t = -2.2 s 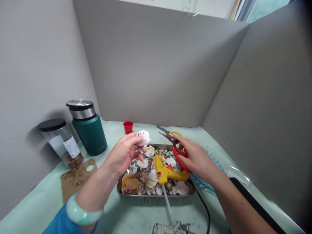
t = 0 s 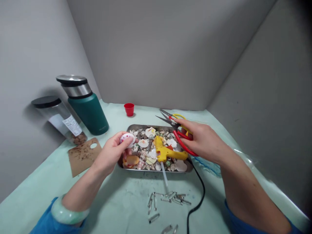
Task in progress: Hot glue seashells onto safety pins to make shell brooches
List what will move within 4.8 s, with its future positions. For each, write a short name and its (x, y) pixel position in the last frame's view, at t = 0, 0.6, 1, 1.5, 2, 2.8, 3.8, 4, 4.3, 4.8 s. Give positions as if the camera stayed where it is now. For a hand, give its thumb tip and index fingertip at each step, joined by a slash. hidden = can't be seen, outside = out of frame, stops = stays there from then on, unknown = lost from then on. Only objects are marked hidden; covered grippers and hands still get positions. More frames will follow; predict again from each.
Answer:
white shell with pink spots: (128, 138) (133, 140) (133, 140) (132, 141) (133, 141) (134, 143) stops
small scissors with red and yellow handles: (176, 127) (167, 131) (157, 143) (156, 143) (154, 146) (155, 145) (156, 147) (158, 144) stops
left hand: (135, 138)/(134, 141) (139, 141)/(139, 142) (137, 141)/(141, 141) (136, 141)/(141, 141) (136, 142)/(140, 144) (138, 145)/(142, 147) stops
right hand: (181, 136)/(174, 121) (173, 138)/(164, 123) (160, 148)/(152, 134) (162, 148)/(151, 137) (157, 151)/(149, 141) (160, 150)/(150, 138) (160, 149)/(150, 141) (161, 147)/(152, 138) stops

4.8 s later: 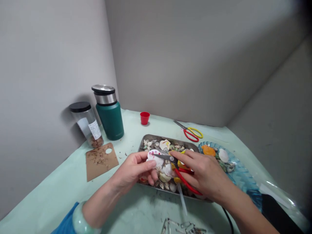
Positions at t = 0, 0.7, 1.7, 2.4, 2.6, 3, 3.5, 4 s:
white shell with pink spots: (155, 159) (155, 160) (134, 141) (141, 148) (143, 149) (148, 152) (153, 155) (154, 156)
small scissors with red and yellow handles: (176, 162) (177, 166) (182, 145) (170, 133) stops
yellow hot glue gun: (178, 172) (178, 172) (178, 172) (178, 172) (179, 173) (203, 161) (183, 182) (180, 184)
left hand: (157, 161)/(160, 163) (156, 162)/(158, 166) (137, 144)/(138, 141) (144, 148)/(145, 150) (146, 150)/(145, 152) (153, 155)/(152, 158) (156, 159)/(155, 166) (159, 161)/(156, 169)
right hand: (181, 168)/(172, 154) (181, 170)/(172, 159) (186, 150)/(180, 140) (178, 144)/(181, 145) (190, 179)/(188, 168) (199, 175)/(195, 162) (185, 193)/(178, 187) (184, 194)/(175, 179)

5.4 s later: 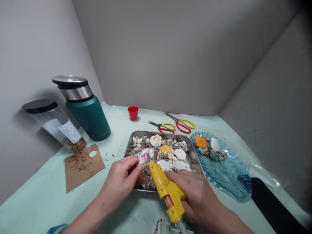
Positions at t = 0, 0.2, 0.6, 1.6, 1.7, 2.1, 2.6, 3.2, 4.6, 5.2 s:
white shell with pink spots: (143, 157) (144, 158) (144, 159) (144, 159) (144, 159) (144, 158) (145, 157) (143, 158) (142, 158) (118, 147)
yellow hot glue gun: (166, 189) (166, 188) (166, 186) (166, 187) (167, 187) (167, 187) (168, 179) (166, 189) (167, 188) (185, 167)
left hand: (144, 164)/(137, 177) (145, 164)/(138, 177) (144, 165)/(139, 178) (144, 164)/(139, 177) (145, 164)/(139, 177) (144, 165)/(139, 179) (145, 162)/(141, 175) (146, 162)/(141, 177) (144, 161)/(137, 175) (119, 149)/(120, 146)
right hand: (173, 193)/(165, 179) (173, 191)/(165, 179) (172, 191)/(167, 181) (170, 190)/(165, 179) (169, 191)/(165, 180) (169, 191)/(165, 179) (173, 187)/(165, 177) (171, 194)/(165, 179) (171, 191)/(165, 179) (177, 176)/(176, 171)

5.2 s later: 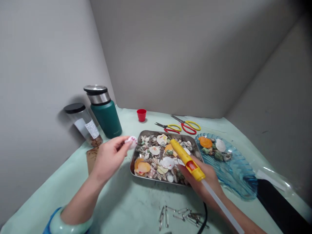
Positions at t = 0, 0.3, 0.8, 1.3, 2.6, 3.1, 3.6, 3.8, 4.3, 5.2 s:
white shell with pink spots: (131, 141) (125, 148) (124, 148) (124, 148) (124, 148) (124, 148) hidden hidden hidden (142, 146)
yellow hot glue gun: (187, 160) (187, 160) (187, 159) (188, 161) (208, 150) (199, 151) (190, 152) (191, 153) stops
white shell with an orange mark: (155, 150) (155, 150) (155, 150) (155, 150) (155, 150) (160, 153) (153, 159) (156, 158) stops
left hand: (132, 142)/(132, 140) (125, 140)/(127, 140) (112, 147)/(116, 146) (111, 153)/(113, 154) (152, 151)/(156, 146) (160, 149)/(157, 152) (155, 152)/(156, 154) (148, 143)/(152, 144) (127, 151)/(128, 147) (146, 143)/(147, 143)
right hand: (180, 166)/(180, 163) (181, 168)/(179, 163) (182, 166)/(182, 165) (181, 166)/(181, 164) (193, 155)/(192, 149) (188, 158)/(186, 154) (182, 160)/(185, 162) (183, 159)/(184, 157) (184, 160)/(185, 160) (184, 162)/(185, 160)

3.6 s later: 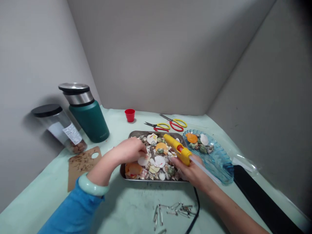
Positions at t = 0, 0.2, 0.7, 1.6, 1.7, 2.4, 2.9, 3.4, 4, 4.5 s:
white shell with pink spots: hidden hidden hidden (131, 148) (134, 152) (148, 146) (157, 152) (167, 152) (174, 155) (158, 136)
yellow hot glue gun: (178, 149) (180, 149) (180, 149) (181, 150) (181, 151) (182, 151) (187, 147) (183, 138) (183, 140) (192, 142)
left hand: (146, 152)/(147, 154) (137, 144)/(142, 145) (115, 155)/(116, 150) (135, 144)/(136, 144) (139, 148)/(140, 149) (150, 141)/(154, 142) (158, 147)/(160, 145) (167, 152)/(168, 149) (168, 153)/(175, 153) (157, 136)/(156, 138)
right hand: (172, 158)/(175, 159) (173, 157)/(174, 154) (173, 157)/(174, 157) (174, 158)/(174, 157) (174, 159)/(174, 156) (174, 159)/(173, 154) (178, 155)/(175, 150) (172, 148)/(171, 144) (175, 147)/(172, 147) (181, 148)/(176, 145)

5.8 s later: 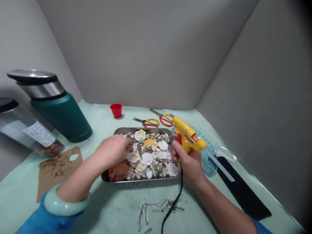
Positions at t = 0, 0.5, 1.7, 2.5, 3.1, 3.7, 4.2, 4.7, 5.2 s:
yellow hot glue gun: (188, 135) (188, 136) (186, 136) (184, 138) (180, 143) (188, 136) (188, 137) (187, 137) (186, 137)
white shell with an orange mark: (133, 157) hidden (143, 160) (149, 156) (152, 158) hidden hidden hidden hidden
left hand: (131, 148)/(132, 150) (139, 164)/(139, 169) (146, 148)/(149, 151) (155, 145)/(151, 152) (158, 145)/(155, 151) (149, 157)/(154, 155) (139, 157)/(144, 155) (132, 148)/(131, 151) (144, 152)/(144, 152)
right hand: (174, 142)/(173, 137) (174, 142)/(174, 138) (173, 142)/(173, 138) (172, 145)/(169, 139) (168, 155)/(166, 148) (176, 143)/(174, 138) (176, 143)/(174, 139) (175, 143)/(173, 139) (172, 145)/(170, 140)

